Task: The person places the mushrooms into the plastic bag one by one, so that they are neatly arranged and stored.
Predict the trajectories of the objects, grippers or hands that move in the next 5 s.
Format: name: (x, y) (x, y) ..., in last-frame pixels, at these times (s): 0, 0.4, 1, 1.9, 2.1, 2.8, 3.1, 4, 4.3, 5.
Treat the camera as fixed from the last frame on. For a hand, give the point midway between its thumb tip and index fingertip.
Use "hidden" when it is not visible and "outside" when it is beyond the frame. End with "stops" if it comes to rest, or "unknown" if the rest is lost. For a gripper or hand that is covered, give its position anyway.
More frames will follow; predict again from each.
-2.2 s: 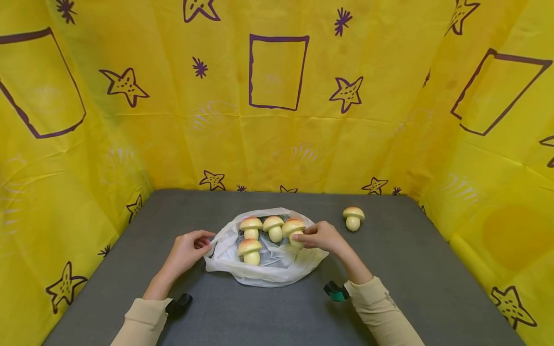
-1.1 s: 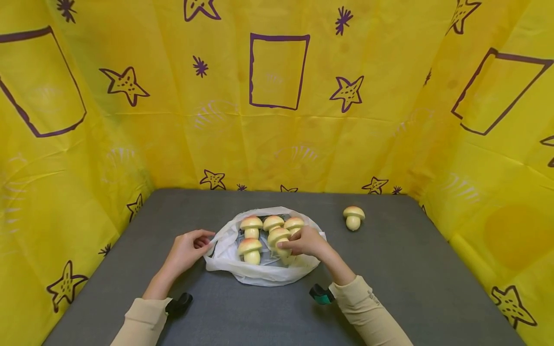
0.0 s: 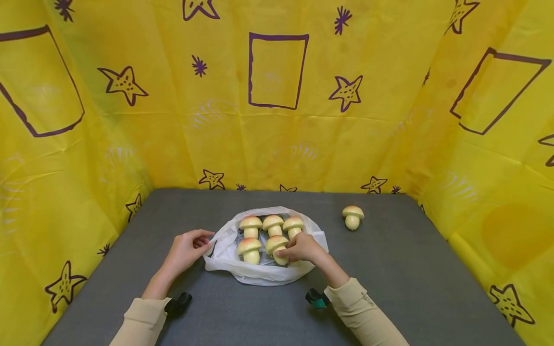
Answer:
right hand: (281, 258) (278, 260) (275, 262) (273, 262) (274, 261) (276, 263) (276, 263) (299, 238) (311, 230) (329, 222)

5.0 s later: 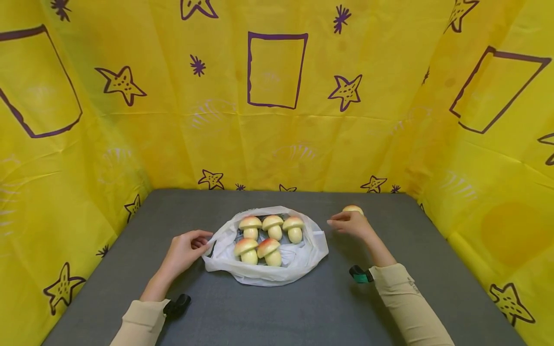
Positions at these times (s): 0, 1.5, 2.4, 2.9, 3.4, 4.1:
cream toy mushroom with reddish cap: (352, 213) (352, 213) (352, 216) (351, 217) (349, 219) (341, 220)
right hand: (328, 222) (357, 224) (354, 223) (352, 223) (348, 226) (342, 228)

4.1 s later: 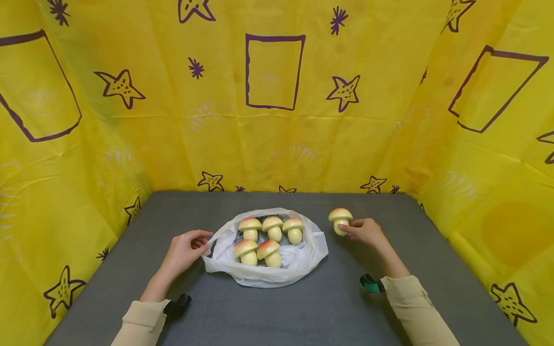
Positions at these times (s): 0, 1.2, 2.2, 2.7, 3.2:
cream toy mushroom with reddish cap: (340, 220) (319, 228) (300, 240) (298, 247) (297, 250)
right hand: (342, 229) (320, 239) (301, 252) (298, 258) (297, 263)

